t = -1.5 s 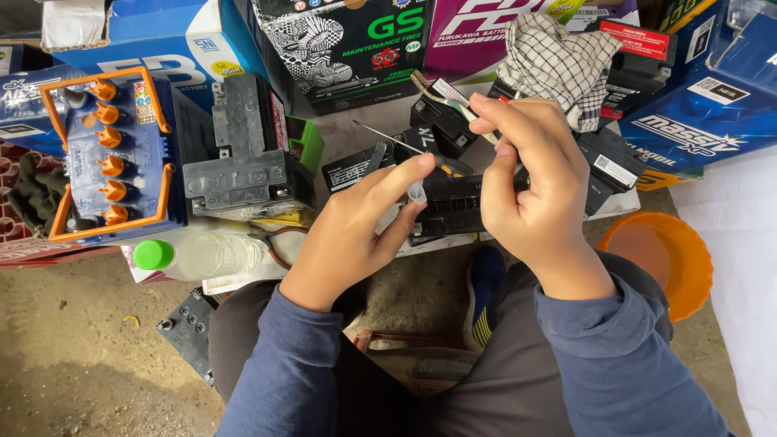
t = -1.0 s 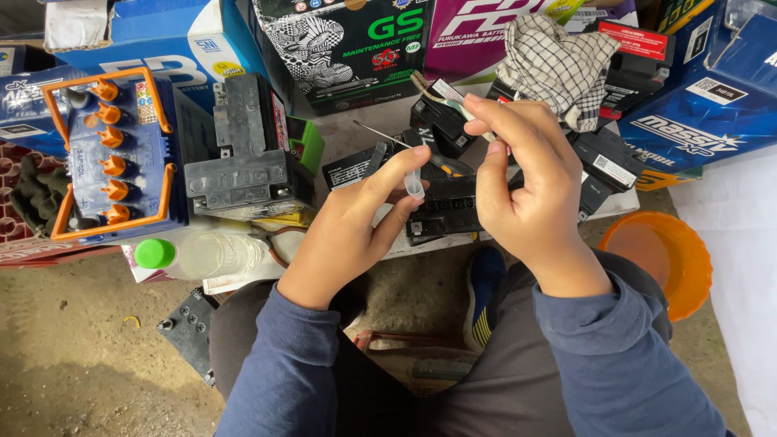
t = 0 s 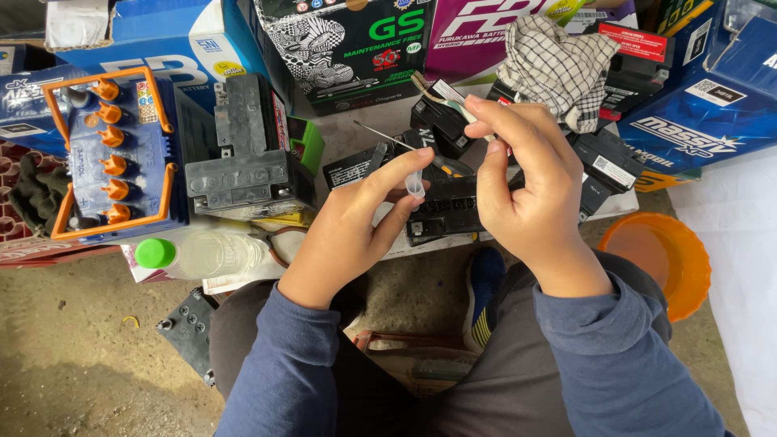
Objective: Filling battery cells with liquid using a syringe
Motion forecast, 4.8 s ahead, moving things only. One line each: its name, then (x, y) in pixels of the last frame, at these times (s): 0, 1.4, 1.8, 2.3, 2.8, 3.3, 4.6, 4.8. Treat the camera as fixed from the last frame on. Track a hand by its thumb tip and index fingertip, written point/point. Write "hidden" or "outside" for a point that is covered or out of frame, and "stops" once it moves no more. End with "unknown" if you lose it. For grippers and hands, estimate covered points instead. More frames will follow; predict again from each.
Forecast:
left hand: (416, 202)/(425, 155) (417, 204)/(426, 162) (417, 205)/(427, 164) (418, 204)/(427, 167) (419, 204)/(428, 168) (419, 203)/(429, 169) (420, 202)/(431, 178) (420, 202)/(430, 179)

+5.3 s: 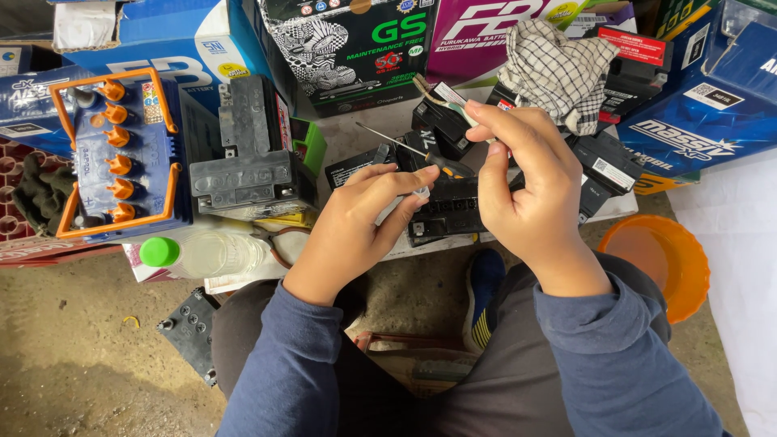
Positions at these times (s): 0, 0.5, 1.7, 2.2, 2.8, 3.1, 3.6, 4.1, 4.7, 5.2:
clear plastic syringe: (421, 193) (422, 194) (423, 195) (423, 196) (421, 200) (417, 202) (413, 202) (401, 188) (390, 163) (376, 153)
left hand: (421, 201)/(428, 183) (421, 201)/(426, 186) (421, 201)/(427, 194) (420, 202)/(426, 191) (417, 206)/(427, 190) (414, 207)/(421, 193) (410, 208)/(416, 196) (400, 194)/(404, 172) (394, 181)/(377, 128) (379, 166)/(376, 129)
right hand: (503, 138)/(474, 108) (503, 138)/(474, 108) (501, 137)/(471, 109) (502, 139)/(473, 109) (505, 136)/(475, 107) (505, 138)/(475, 108) (503, 138)/(474, 108) (508, 135)/(481, 106) (486, 123)/(484, 86) (554, 94)/(553, 64)

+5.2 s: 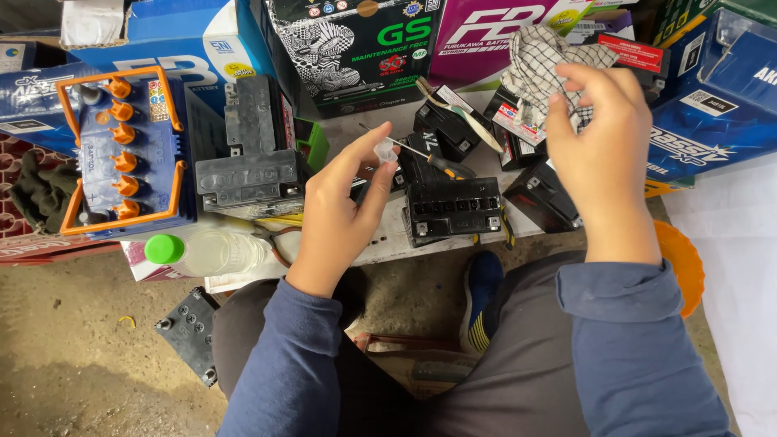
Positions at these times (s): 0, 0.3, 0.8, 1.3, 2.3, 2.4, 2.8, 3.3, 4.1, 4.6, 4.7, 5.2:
clear plastic syringe: (386, 152) (384, 147) (416, 164) (431, 167) (435, 170) (436, 169) (436, 172) (438, 173) (439, 178) (438, 182) stops
left hand: (389, 165)/(387, 128) (384, 160)/(381, 123) (415, 178)/(409, 128) (425, 182)/(414, 131) (431, 190)/(434, 144) (432, 190)/(433, 146) (432, 191)/(435, 159) (433, 190)/(440, 164) (433, 199)/(436, 169) (432, 201)/(438, 175) stops
right hand: (560, 97)/(559, 68) (484, 131)/(473, 112) (475, 132)/(462, 109) (426, 179)/(416, 149) (432, 178)/(432, 162) (432, 176)/(435, 164) (433, 168)/(436, 157) (439, 158)/(444, 146) (447, 153)/(451, 139) (445, 161)/(448, 133) (446, 160)/(457, 148) (443, 159)/(442, 159)

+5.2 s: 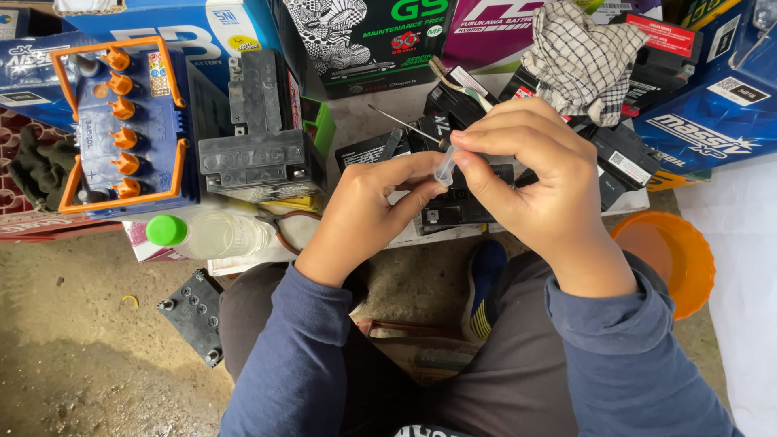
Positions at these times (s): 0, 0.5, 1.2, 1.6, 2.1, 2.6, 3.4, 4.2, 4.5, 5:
clear plastic syringe: (446, 171) (444, 171) (444, 175) (445, 176) (441, 176) (440, 180) (442, 181) (473, 191) (511, 214) (675, 269)
left hand: (441, 188)/(449, 162) (441, 189)/(447, 160) (443, 191)/(440, 132) (446, 190)/(438, 131) (443, 188)/(438, 130) (436, 192)/(443, 136) (445, 194)/(442, 132) (466, 200)/(459, 131) (501, 220)/(524, 185) (652, 300)/(702, 267)
right hand: (460, 145)/(458, 146) (455, 150)/(453, 154) (450, 162)/(450, 161) (449, 166)/(449, 168) (445, 173)/(443, 170) (445, 178)/(439, 170) (446, 184)/(443, 177) (471, 198)/(468, 179) (514, 214)/(518, 203) (676, 279)/(683, 277)

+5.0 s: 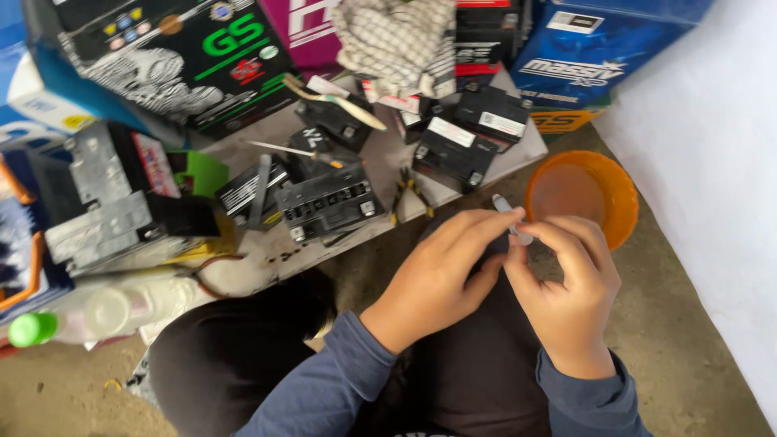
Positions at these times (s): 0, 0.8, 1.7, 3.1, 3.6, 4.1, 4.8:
clear plastic syringe: (511, 220) (598, 217) (577, 222) (580, 216) (577, 216) (572, 216) (568, 219)
left hand: (500, 256)/(520, 213) (547, 249)/(547, 245) (556, 254)/(546, 243) (558, 254)/(549, 241) (558, 251)/(549, 242) (557, 249)/(550, 243) (548, 250)/(545, 242)
right hand: (522, 228)/(523, 225) (607, 226)/(610, 216) (583, 235)/(588, 228) (585, 234)/(584, 222) (579, 241)/(579, 220) (575, 246)/(575, 222) (568, 250)/(569, 225)

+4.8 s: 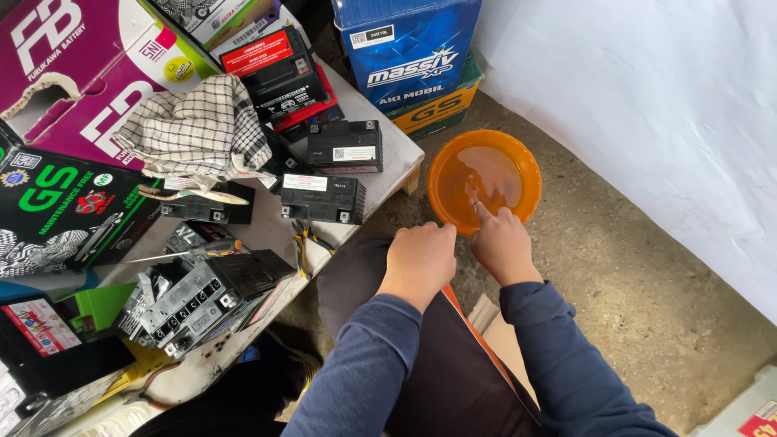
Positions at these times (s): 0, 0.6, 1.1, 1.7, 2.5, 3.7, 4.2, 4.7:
clear plastic syringe: (475, 202) (476, 190) (483, 183) (488, 181) (478, 169) (217, 321) (58, 344) (55, 336)
left hand: (443, 251)/(444, 241) (441, 252)/(446, 236) (471, 219)/(470, 176) (483, 188)/(485, 169) (486, 175)/(482, 154) (244, 338)/(230, 310) (95, 356)/(65, 331) (85, 350)/(53, 326)
right hand: (485, 232)/(479, 206) (499, 211)/(498, 188) (506, 200)/(504, 192) (506, 192)/(501, 185) (521, 175)/(535, 147) (269, 245)/(235, 233) (97, 323)/(64, 312) (65, 317)/(24, 309)

